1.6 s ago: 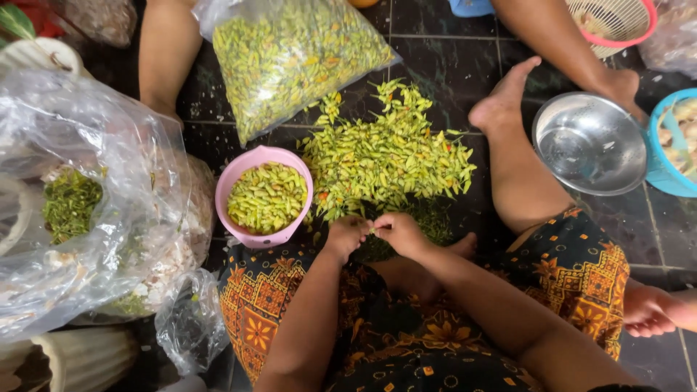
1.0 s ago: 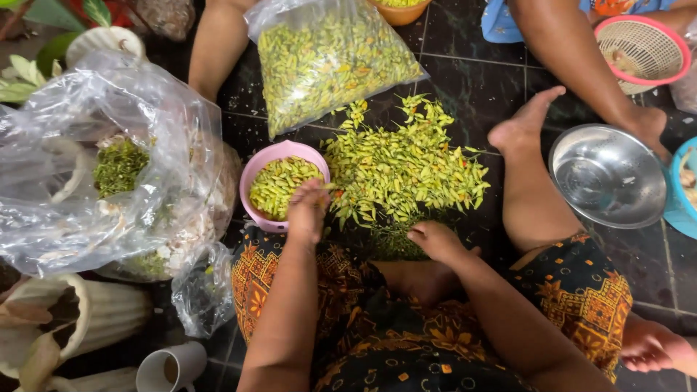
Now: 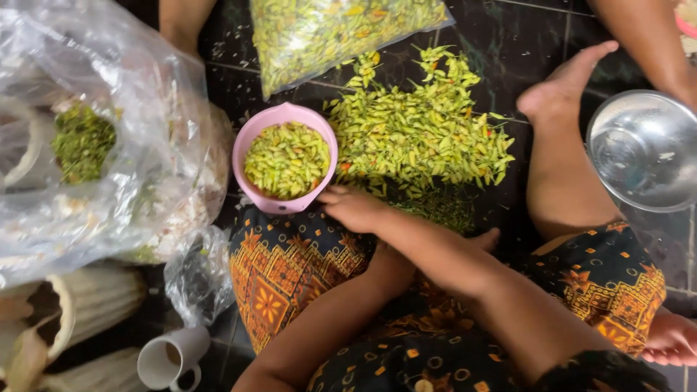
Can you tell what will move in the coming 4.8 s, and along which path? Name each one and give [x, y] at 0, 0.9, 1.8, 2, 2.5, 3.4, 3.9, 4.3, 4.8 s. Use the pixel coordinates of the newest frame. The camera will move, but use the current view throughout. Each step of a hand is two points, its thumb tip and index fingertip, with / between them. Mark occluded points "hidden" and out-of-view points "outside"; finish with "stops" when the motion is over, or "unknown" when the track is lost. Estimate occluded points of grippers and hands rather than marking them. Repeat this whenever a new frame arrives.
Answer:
small green chili pepper: hidden [408, 208] [389, 204] [402, 204] [408, 220] [388, 212] [389, 207] [404, 216] hidden
left hand: [417, 273]/[412, 248] [412, 205]/[403, 205] [402, 201]/[384, 202] [406, 203]/[401, 203] [412, 209]/[410, 224] [394, 197]/[399, 186] [409, 208]/[400, 203] [421, 220]/[418, 213] [413, 208]/[409, 207]
right hand: [327, 214]/[328, 212] [407, 219]/[407, 208] [408, 188]/[408, 182] [407, 209]/[409, 202] [420, 227]/[421, 228] [436, 201]/[428, 198] [420, 196]/[421, 195] [421, 206]/[423, 207] [417, 223]/[413, 221]

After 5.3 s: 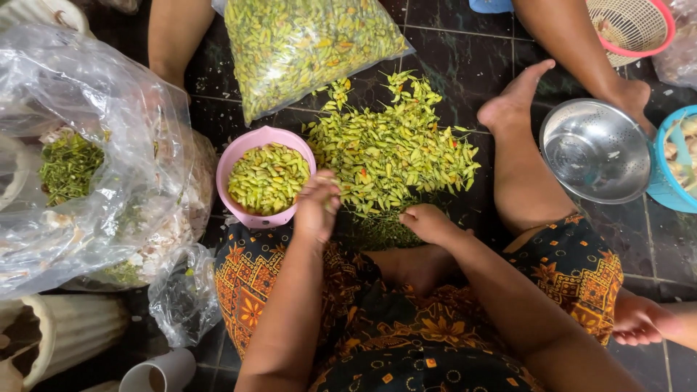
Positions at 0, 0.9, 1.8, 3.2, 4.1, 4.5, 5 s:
left hand: [334, 182]/[330, 170] [368, 205]/[365, 206] [360, 203]/[360, 207] [388, 221]/[387, 220] [320, 182]/[304, 167] [384, 219]/[374, 208] [378, 211]/[378, 214]
right hand: [403, 214]/[414, 228] [367, 223]/[371, 219] [372, 228]/[371, 227] [390, 213]/[387, 213] [419, 187]/[413, 188] [406, 196]/[404, 192] [393, 231]/[389, 228]

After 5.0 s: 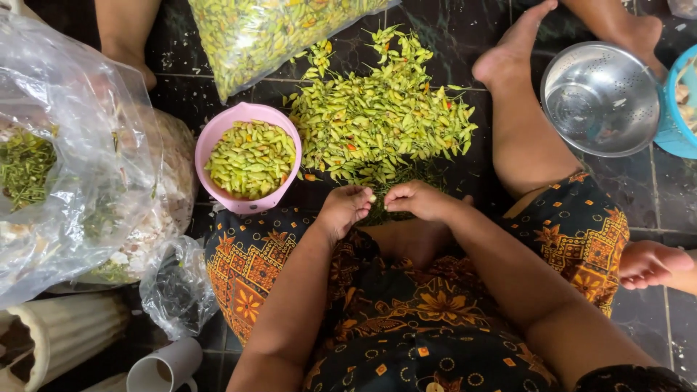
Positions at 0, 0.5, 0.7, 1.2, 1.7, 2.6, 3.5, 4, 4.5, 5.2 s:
small green chili pepper: [372, 198] [352, 202] hidden hidden hidden hidden hidden [356, 205] [370, 193] [363, 203]
left hand: [370, 190]/[371, 192] [360, 183]/[359, 191] [363, 187]/[363, 188] [366, 201]/[364, 196] [362, 203]/[357, 200] [348, 189]/[351, 180] [376, 196]/[369, 192] [359, 179]/[360, 192] [381, 194]/[374, 189] [365, 190]/[368, 185]
right hand: [387, 209]/[384, 206] [387, 157]/[399, 157] [388, 161]/[388, 165] [391, 180]/[390, 173] [362, 191]/[362, 196] [388, 173]/[390, 171] [372, 184]/[377, 190] [385, 160]/[392, 154] [380, 192]/[380, 185] [388, 171]/[395, 164]

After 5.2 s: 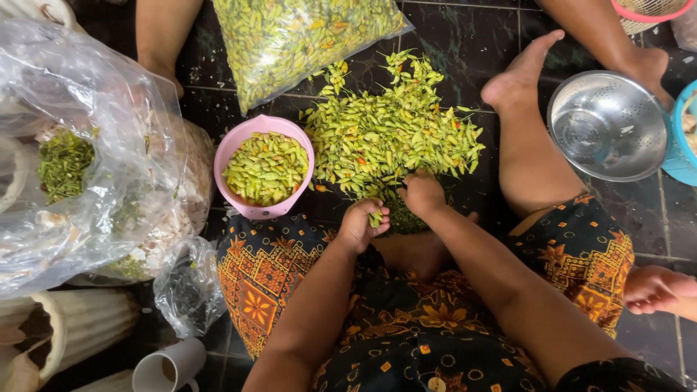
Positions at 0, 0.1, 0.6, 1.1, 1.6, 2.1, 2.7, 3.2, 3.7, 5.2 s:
left hand: [377, 207]/[380, 202] [380, 204]/[381, 203] [400, 216]/[398, 212] [385, 204]/[387, 203] [397, 200]/[398, 205] [381, 197]/[380, 196] [394, 209]/[390, 211] [374, 208]/[375, 204] [396, 216]/[390, 210] [317, 175]/[306, 165]
right hand: [401, 189]/[408, 183] [401, 189]/[406, 187] [403, 194]/[406, 198] [412, 196]/[417, 195] [404, 211]/[399, 209] [412, 192]/[417, 192] [398, 215]/[407, 217] [387, 193]/[395, 196] [395, 210]/[395, 210] [382, 195]/[383, 188]

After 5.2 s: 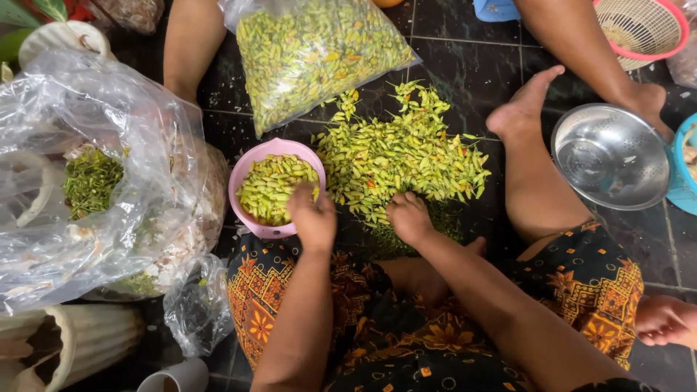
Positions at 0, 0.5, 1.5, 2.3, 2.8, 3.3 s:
left hand: [325, 193]/[316, 183] [392, 232]/[389, 233] [386, 226]/[382, 228] [382, 219]/[381, 220] [404, 229]/[400, 226] [397, 210]/[395, 216]
right hand: [387, 214]/[389, 207] [402, 231]/[406, 236] [393, 234]/[393, 231] [415, 207]/[420, 209] [406, 225]/[413, 237] [411, 215]/[408, 219]

